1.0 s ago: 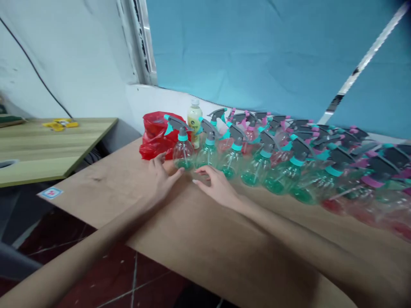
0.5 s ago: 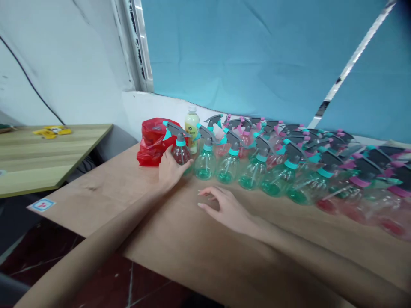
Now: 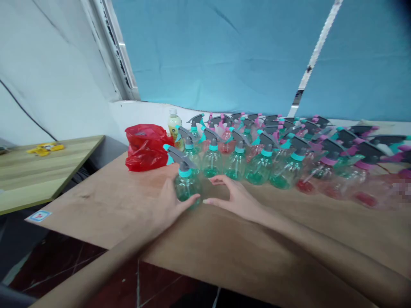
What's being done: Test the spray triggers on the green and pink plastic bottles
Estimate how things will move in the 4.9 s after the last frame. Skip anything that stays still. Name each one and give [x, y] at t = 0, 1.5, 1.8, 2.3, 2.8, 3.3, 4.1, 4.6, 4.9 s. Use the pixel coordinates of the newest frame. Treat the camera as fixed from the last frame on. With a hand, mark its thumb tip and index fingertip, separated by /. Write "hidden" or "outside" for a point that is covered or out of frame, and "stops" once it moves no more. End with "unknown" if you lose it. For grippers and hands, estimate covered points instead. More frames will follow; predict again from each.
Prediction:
green spray bottle: [187, 182] [316, 182] [315, 180] [316, 180] [316, 181] [316, 182] [313, 184] [315, 183] [310, 187]
left hand: [196, 194]/[183, 176] [279, 215]/[279, 190] [279, 215]/[278, 192] [280, 215]/[276, 195] unknown
right hand: [208, 202]/[210, 181] [303, 163]/[300, 159] [304, 164]/[300, 162] [308, 160]/[301, 167] [306, 165]/[298, 161] [304, 166]/[296, 161] [301, 171]/[293, 160] [304, 172]/[296, 160] [302, 175]/[298, 165]

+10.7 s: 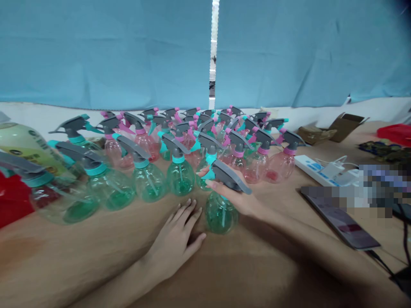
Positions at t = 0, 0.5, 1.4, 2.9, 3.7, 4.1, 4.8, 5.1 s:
green spray bottle: [222, 203] [223, 203] [223, 204] [224, 205] [225, 204] [225, 204] [92, 272] outside
left hand: [205, 235]/[201, 210] [205, 235]/[201, 210] [205, 235]/[202, 210] [205, 235]/[203, 210] [205, 235]/[201, 209] [203, 234]/[203, 208] [123, 282]/[97, 243] [53, 301]/[19, 267]
right hand: [208, 184]/[203, 176] [208, 180]/[210, 185] [209, 184]/[205, 177] [208, 187]/[205, 184] [209, 190]/[206, 181] [209, 189]/[202, 177] [40, 260]/[43, 236] outside

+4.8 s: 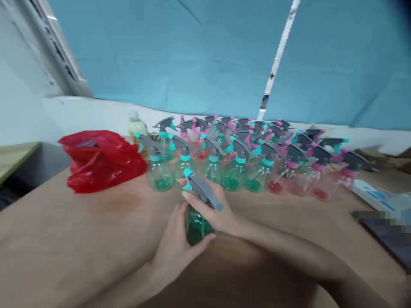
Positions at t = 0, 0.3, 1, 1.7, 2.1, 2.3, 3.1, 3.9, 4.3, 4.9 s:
green spray bottle: [200, 216] [159, 216] [126, 178] [128, 173] stops
green spray bottle: [159, 170] [159, 170] [156, 173] [153, 187] [180, 213] [212, 219] [273, 215] [276, 201] stops
left hand: [208, 231]/[194, 201] [168, 228]/[154, 202] [131, 185]/[117, 169] [123, 194]/[99, 172] [183, 228]/[171, 197] [220, 237]/[207, 203] [289, 241]/[271, 201] [252, 223]/[248, 199] [253, 223]/[250, 201] [253, 223]/[250, 202]
right hand: [185, 197]/[181, 185] [129, 212]/[134, 188] [139, 151]/[151, 141] [129, 165]/[141, 157] [164, 189]/[169, 179] [207, 201]/[211, 192] [288, 202]/[274, 182] [278, 180]/[271, 175] [279, 178]/[274, 178] [282, 179]/[274, 174]

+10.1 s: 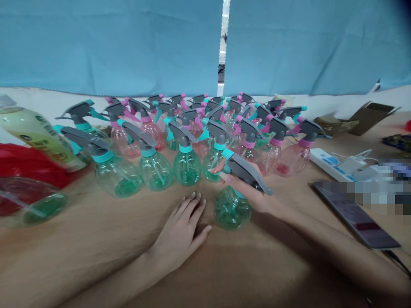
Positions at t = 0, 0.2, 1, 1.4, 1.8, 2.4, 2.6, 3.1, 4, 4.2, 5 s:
right hand: [223, 177]/[218, 176] [223, 175]/[221, 179] [223, 177]/[217, 168] [223, 178]/[216, 165] [223, 178]/[216, 166] [222, 177]/[218, 171] [222, 178]/[217, 168] [224, 177]/[216, 166] [224, 176]/[223, 180] [224, 176]/[223, 182] [225, 181]/[215, 164]

